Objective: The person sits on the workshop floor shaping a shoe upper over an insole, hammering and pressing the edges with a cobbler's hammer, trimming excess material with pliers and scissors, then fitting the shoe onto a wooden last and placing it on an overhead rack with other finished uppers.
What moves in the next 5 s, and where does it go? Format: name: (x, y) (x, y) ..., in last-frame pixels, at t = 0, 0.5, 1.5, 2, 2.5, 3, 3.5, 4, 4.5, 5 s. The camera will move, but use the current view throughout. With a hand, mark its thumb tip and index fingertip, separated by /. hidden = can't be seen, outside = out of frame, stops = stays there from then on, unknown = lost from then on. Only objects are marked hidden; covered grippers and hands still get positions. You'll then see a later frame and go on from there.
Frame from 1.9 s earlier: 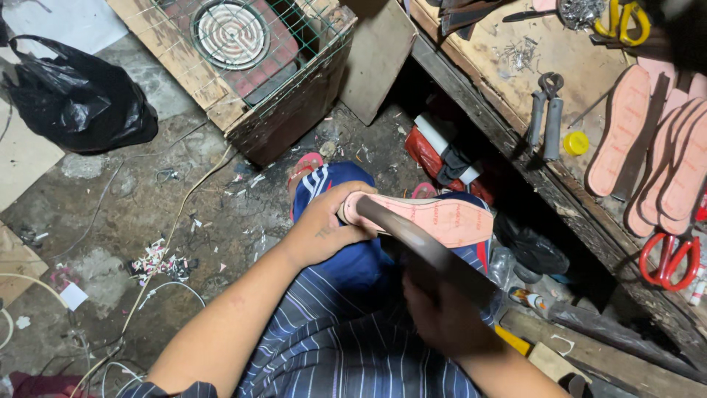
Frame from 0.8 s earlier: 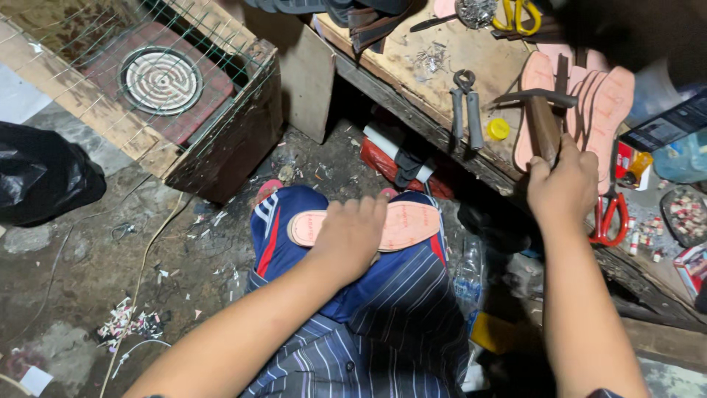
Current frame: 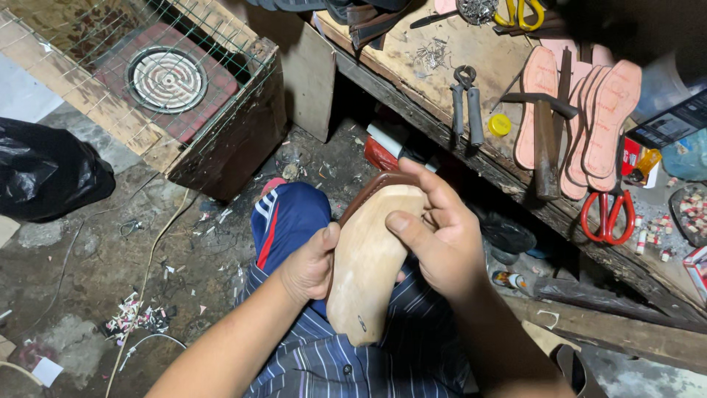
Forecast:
wooden shoe last with pink insole: (370, 256) (371, 259) (352, 224) stops
left hand: (328, 224)/(395, 228) (326, 227)/(392, 229) (368, 254)/(374, 203) (391, 261)/(400, 227) (396, 261)/(405, 229) (400, 263)/(403, 227) (403, 255)/(404, 228) (402, 250)/(402, 223) (404, 238)/(407, 225) (407, 232)/(404, 229)
right hand: (395, 218)/(403, 165) (392, 220)/(392, 186) (416, 250)/(416, 224) (419, 251)/(420, 227) (430, 90)/(433, 86) (442, 99)/(449, 97) (429, 235)/(422, 228) (413, 232)/(418, 225) (418, 236)/(416, 228) (480, 197)/(489, 197)

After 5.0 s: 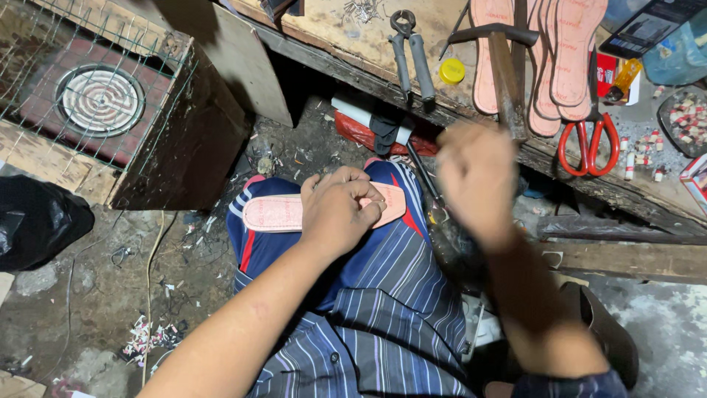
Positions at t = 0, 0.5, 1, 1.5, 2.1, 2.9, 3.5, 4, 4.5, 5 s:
cobbler's hammer with wooden handle: (503, 73) (507, 113) (434, 232) (432, 226) (423, 231) (506, 81) (501, 78) stops
wooden shoe last with pink insole: (324, 210) (321, 208) (323, 209) (324, 209) (324, 210) (327, 217) (309, 240) (326, 215) (72, 77) (39, 58)
left hand: (378, 207)/(376, 204) (377, 204)/(373, 204) (378, 205)/(375, 203) (383, 237)/(375, 201) (381, 236)/(370, 188) (344, 230)/(355, 163) (283, 216)/(334, 189) (299, 276)/(309, 240) (109, 107)/(140, 109) (64, 54)/(79, 83)
right hand: (446, 154)/(455, 151) (493, 160)/(493, 142) (436, 266)/(442, 226) (438, 256)/(440, 221) (431, 267)/(438, 229) (507, 119)/(527, 91) (323, 200)/(322, 170) (366, 150)/(368, 152) (399, 171)/(404, 164) (345, 262)/(322, 250)

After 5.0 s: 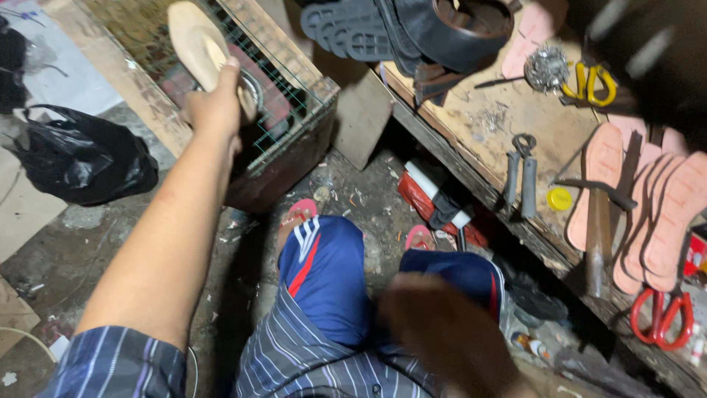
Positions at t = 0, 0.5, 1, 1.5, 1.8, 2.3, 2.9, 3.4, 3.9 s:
black leather shoe upper with brown lining: (455, 31) (455, 31) outside (327, 208) (119, 181) (175, 147) (181, 142) (171, 138) (172, 123)
left hand: (230, 61)/(222, 82) (250, 127)/(215, 116) (330, 255)/(315, 228) (291, 241)/(243, 208) (78, 234)/(94, 226) (187, 147)/(189, 151) (199, 142)/(202, 148) (191, 137)/(194, 150) (193, 132)/(194, 130)
right hand: (414, 344)/(396, 322) (322, 379)/(267, 356) (474, 56)/(488, 38) (362, 233)/(351, 218) (439, 248)/(454, 231) (451, 254)/(464, 246) (452, 255)/(465, 248) (450, 256)/(466, 250) (450, 259)/(467, 255)

